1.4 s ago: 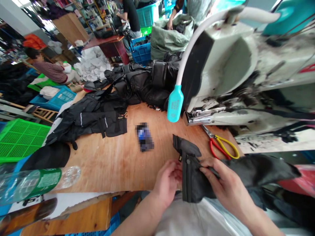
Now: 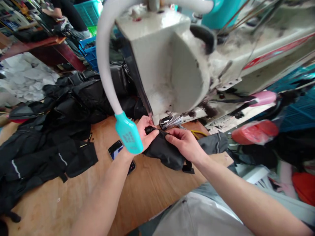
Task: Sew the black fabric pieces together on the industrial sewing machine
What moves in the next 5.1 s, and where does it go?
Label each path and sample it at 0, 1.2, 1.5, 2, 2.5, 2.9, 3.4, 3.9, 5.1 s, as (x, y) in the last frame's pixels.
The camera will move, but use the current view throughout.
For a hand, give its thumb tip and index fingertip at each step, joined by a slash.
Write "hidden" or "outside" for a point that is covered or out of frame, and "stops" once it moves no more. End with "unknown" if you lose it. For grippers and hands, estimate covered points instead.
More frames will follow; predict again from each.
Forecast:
black fabric piece with reflective stripe: (167, 151) (195, 168) (194, 170) (191, 170) (185, 163) (184, 163) (182, 163) (179, 158) (179, 161)
left hand: (158, 130)/(155, 126) (156, 143)/(167, 134) (156, 140)/(166, 134) (159, 137)/(167, 133) (157, 133)/(164, 128) (159, 132)/(164, 129) (158, 131)/(162, 129) (161, 131)/(163, 128) (164, 137)/(165, 131)
right hand: (164, 136)/(166, 140) (169, 143)/(170, 140) (170, 144)/(172, 143) (167, 140)/(168, 138) (165, 136)/(166, 135) stops

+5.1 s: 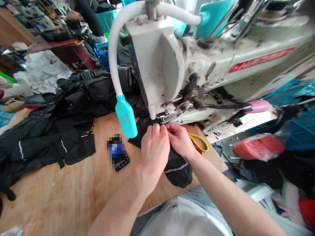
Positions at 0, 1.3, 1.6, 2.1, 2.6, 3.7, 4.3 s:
black fabric piece with reflective stripe: (171, 157) (163, 141) (164, 143) (162, 141) (162, 140) stops
left hand: (159, 133)/(162, 128) (154, 140)/(161, 133) (159, 141)/(166, 135) (155, 136)/(163, 130) (155, 136)/(164, 134) (159, 132)/(164, 129) (158, 132)/(165, 129)
right hand: (160, 131)/(161, 133) (164, 140)/(164, 140) (164, 141)/(163, 141) (164, 135)/(163, 136) (164, 140)/(162, 139) (163, 137)/(162, 137) (163, 137)/(161, 137)

